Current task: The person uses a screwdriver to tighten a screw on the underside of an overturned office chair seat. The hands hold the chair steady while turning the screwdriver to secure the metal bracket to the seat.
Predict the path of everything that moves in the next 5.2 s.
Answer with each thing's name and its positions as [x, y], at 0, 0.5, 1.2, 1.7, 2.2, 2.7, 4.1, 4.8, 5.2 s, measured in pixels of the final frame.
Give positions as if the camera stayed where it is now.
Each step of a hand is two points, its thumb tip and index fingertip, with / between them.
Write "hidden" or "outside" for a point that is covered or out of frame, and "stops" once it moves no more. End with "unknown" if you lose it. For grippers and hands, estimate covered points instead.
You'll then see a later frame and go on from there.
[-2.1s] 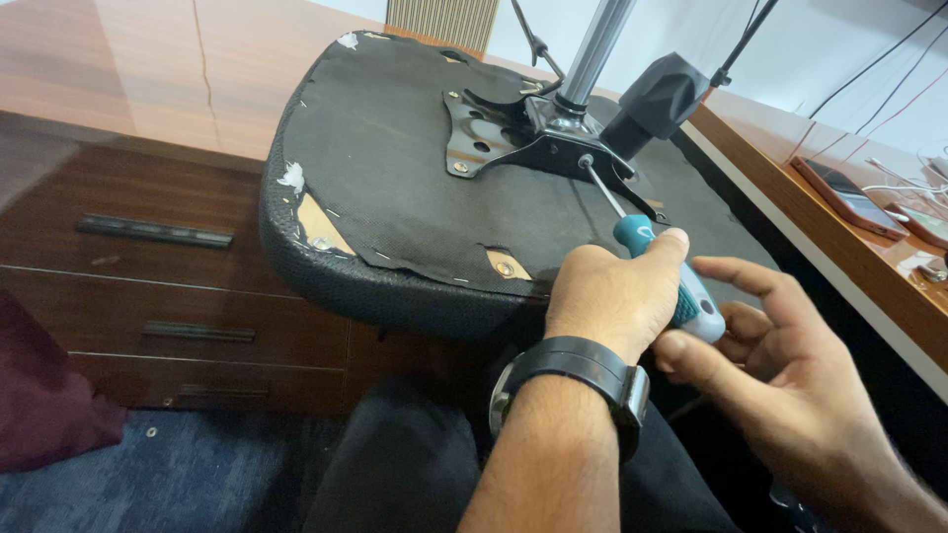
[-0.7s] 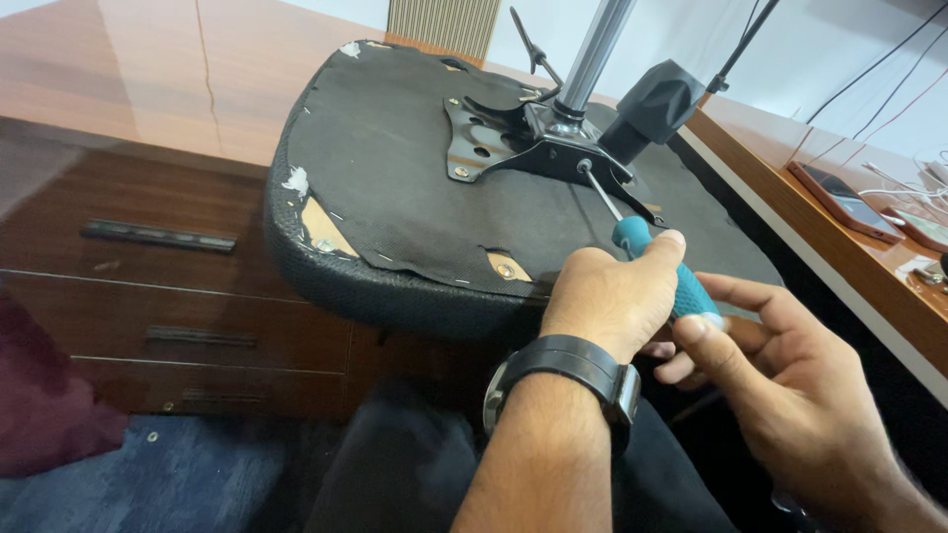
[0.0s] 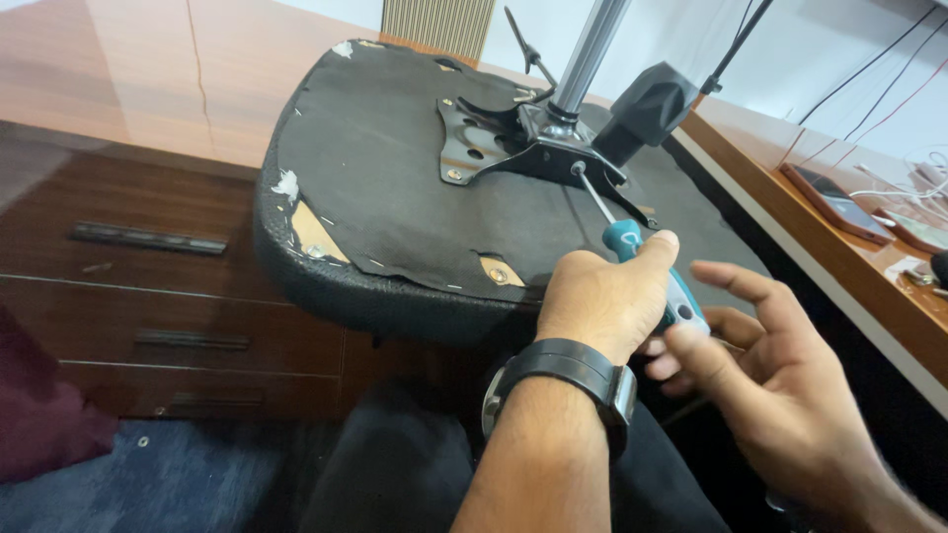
left hand: [668, 234]/[657, 296] [670, 237]/[655, 301] [661, 236]/[639, 289] [667, 237]/[644, 289] [671, 241]/[641, 291] [675, 242]/[656, 297] [672, 247]/[650, 295] stops
right hand: [684, 337]/[696, 273] [678, 332]/[688, 276] [699, 338]/[690, 302] [697, 331]/[680, 316] [705, 332]/[679, 313] [691, 351]/[693, 294] [689, 352]/[705, 283] [693, 346]/[691, 287] [693, 355]/[708, 271]

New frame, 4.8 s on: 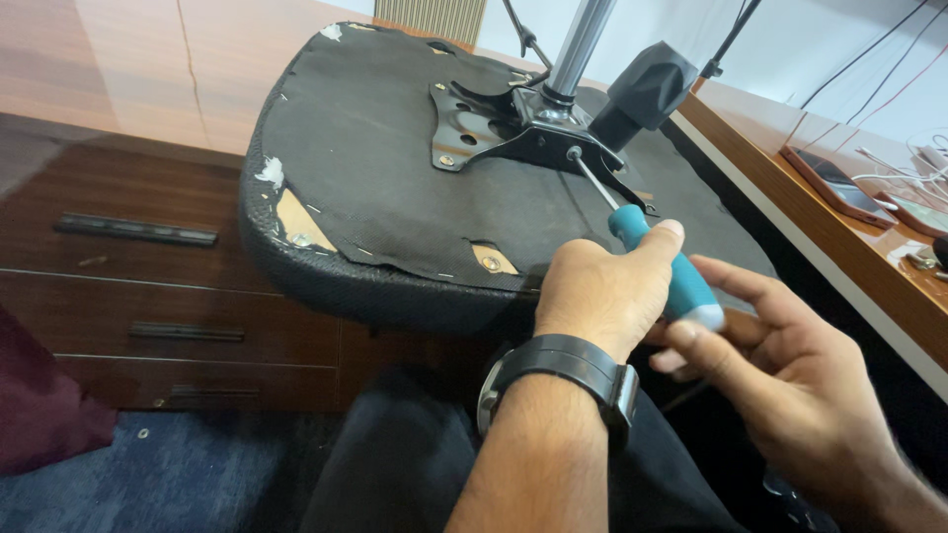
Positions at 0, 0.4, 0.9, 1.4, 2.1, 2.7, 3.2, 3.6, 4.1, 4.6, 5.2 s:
left hand: [676, 221]/[647, 277] [674, 232]/[645, 280] [673, 233]/[647, 281] [664, 229]/[630, 275] [667, 230]/[638, 279] [664, 215]/[659, 284] [663, 221]/[646, 281] [666, 231]/[659, 293] [674, 227]/[665, 283] [680, 231]/[674, 296] [674, 231]/[662, 293]
right hand: [692, 332]/[690, 273] [692, 341]/[707, 256] [689, 340]/[700, 258] [688, 335]/[705, 260] [685, 340]/[696, 268] [699, 326]/[696, 268] [686, 335]/[684, 271] [705, 322]/[704, 264] [707, 326]/[704, 264] [702, 321]/[705, 265] [698, 363]/[715, 275]

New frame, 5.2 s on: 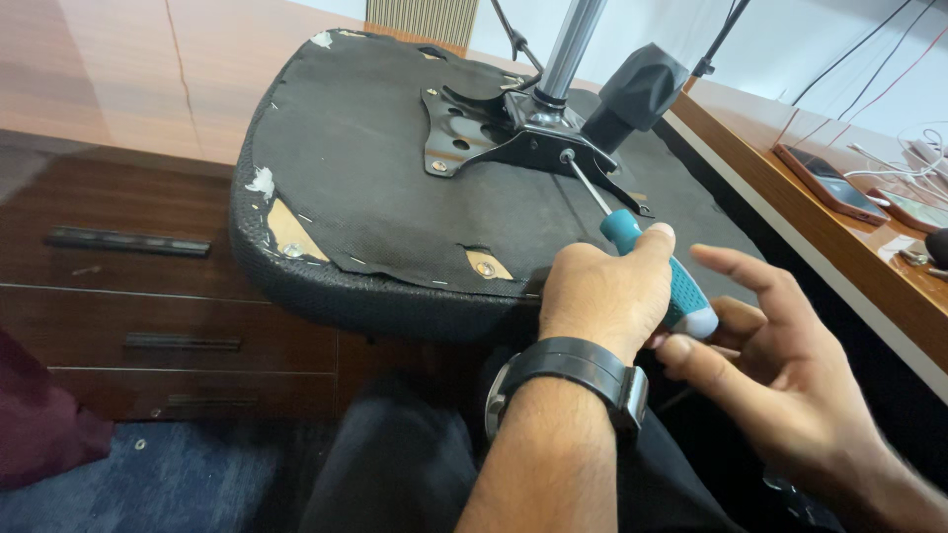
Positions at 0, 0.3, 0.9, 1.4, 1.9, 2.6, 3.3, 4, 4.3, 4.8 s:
left hand: [663, 227]/[652, 289] [667, 229]/[659, 293] [662, 221]/[640, 274] [663, 219]/[638, 268] [655, 226]/[641, 274] [664, 228]/[644, 282] [664, 226]/[646, 278] [659, 220]/[642, 280] [651, 222]/[624, 270] [660, 225]/[637, 276]
right hand: [689, 357]/[705, 269] [707, 312]/[690, 291] [697, 324]/[706, 255] [681, 353]/[694, 258] [687, 354]/[687, 277] [709, 317]/[700, 282] [691, 352]/[697, 277] [704, 307]/[686, 292] [676, 342]/[684, 261] [674, 337]/[678, 260]

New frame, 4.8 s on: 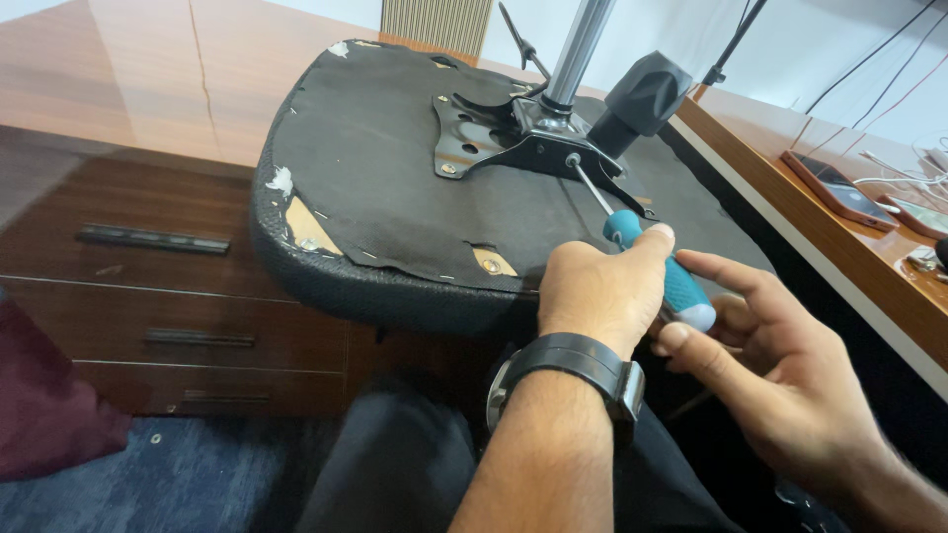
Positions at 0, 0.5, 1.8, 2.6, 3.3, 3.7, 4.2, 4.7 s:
left hand: [666, 229]/[643, 279] [665, 224]/[639, 274] [667, 226]/[641, 276] [677, 217]/[667, 287] [673, 229]/[648, 281] [679, 228]/[653, 290] [673, 230]/[670, 292] [670, 232]/[667, 288]
right hand: [680, 340]/[684, 265] [684, 346]/[691, 271] [692, 343]/[702, 268] [705, 334]/[702, 281] [703, 331]/[711, 266] [714, 314]/[682, 304] [709, 306]/[690, 307] [722, 306]/[685, 321]

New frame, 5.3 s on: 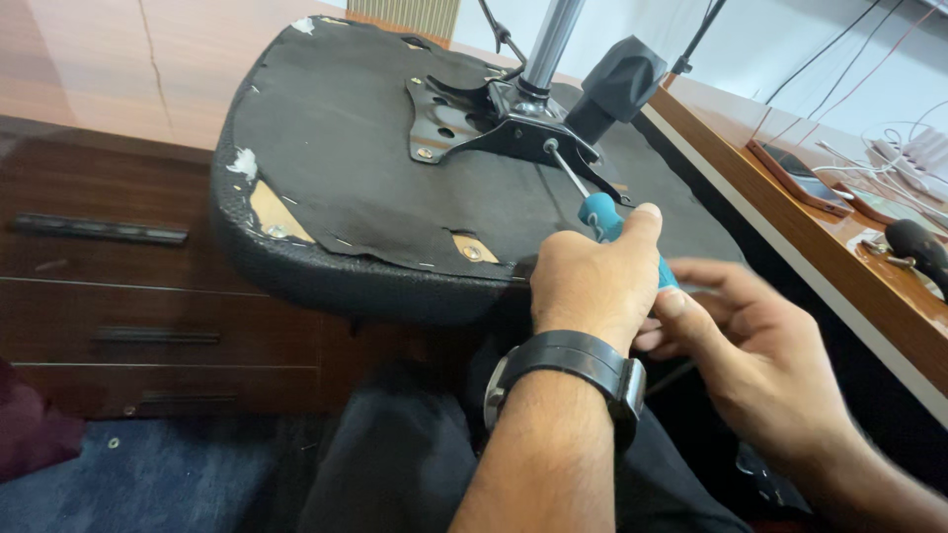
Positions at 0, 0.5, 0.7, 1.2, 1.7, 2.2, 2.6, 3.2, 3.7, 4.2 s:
left hand: [653, 206]/[627, 258] [650, 209]/[631, 268] [643, 199]/[618, 256] [663, 204]/[627, 264] [667, 204]/[635, 264] [674, 198]/[640, 260] [668, 199]/[640, 265] [675, 195]/[647, 265] [664, 194]/[642, 268] [664, 202]/[646, 268]
right hand: [672, 303]/[656, 279] [687, 284]/[651, 295] [667, 316]/[680, 251] [682, 323]/[692, 248] [684, 324]/[683, 263] [684, 314]/[680, 262] [682, 314]/[679, 260] [680, 294]/[663, 274] [686, 286]/[672, 261] [682, 307]/[689, 244]

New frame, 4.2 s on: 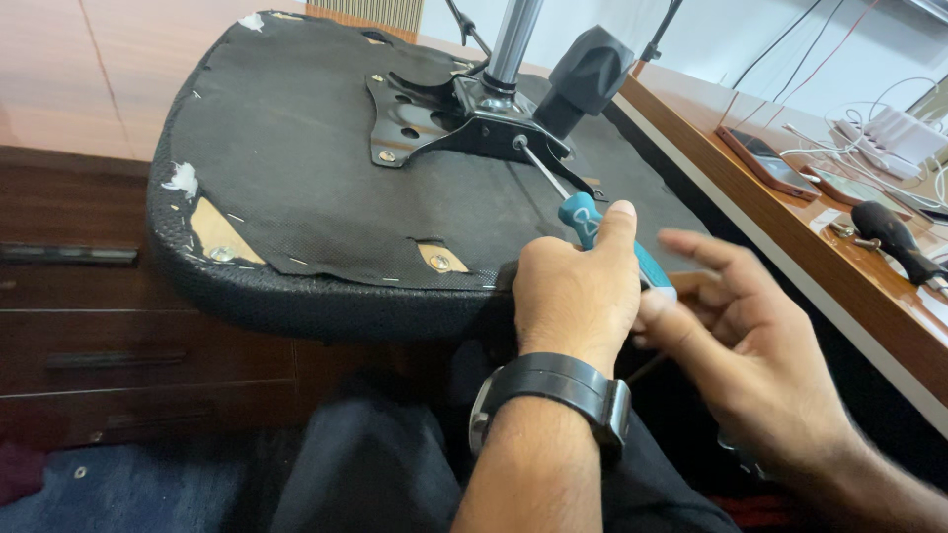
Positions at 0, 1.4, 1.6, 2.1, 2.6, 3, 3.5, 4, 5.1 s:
left hand: [629, 203]/[616, 269] [622, 197]/[609, 259] [615, 206]/[598, 259] [624, 194]/[616, 260] [617, 209]/[617, 268] [622, 204]/[609, 267] [630, 203]/[616, 268] [624, 204]/[608, 264] [620, 200]/[602, 265]
right hand: [652, 308]/[658, 243] [645, 315]/[640, 260] [640, 316]/[636, 262] [659, 296]/[647, 247] [664, 292]/[639, 281] [645, 319]/[652, 250] [668, 291]/[646, 296] [663, 277]/[636, 267] [648, 286]/[636, 276]

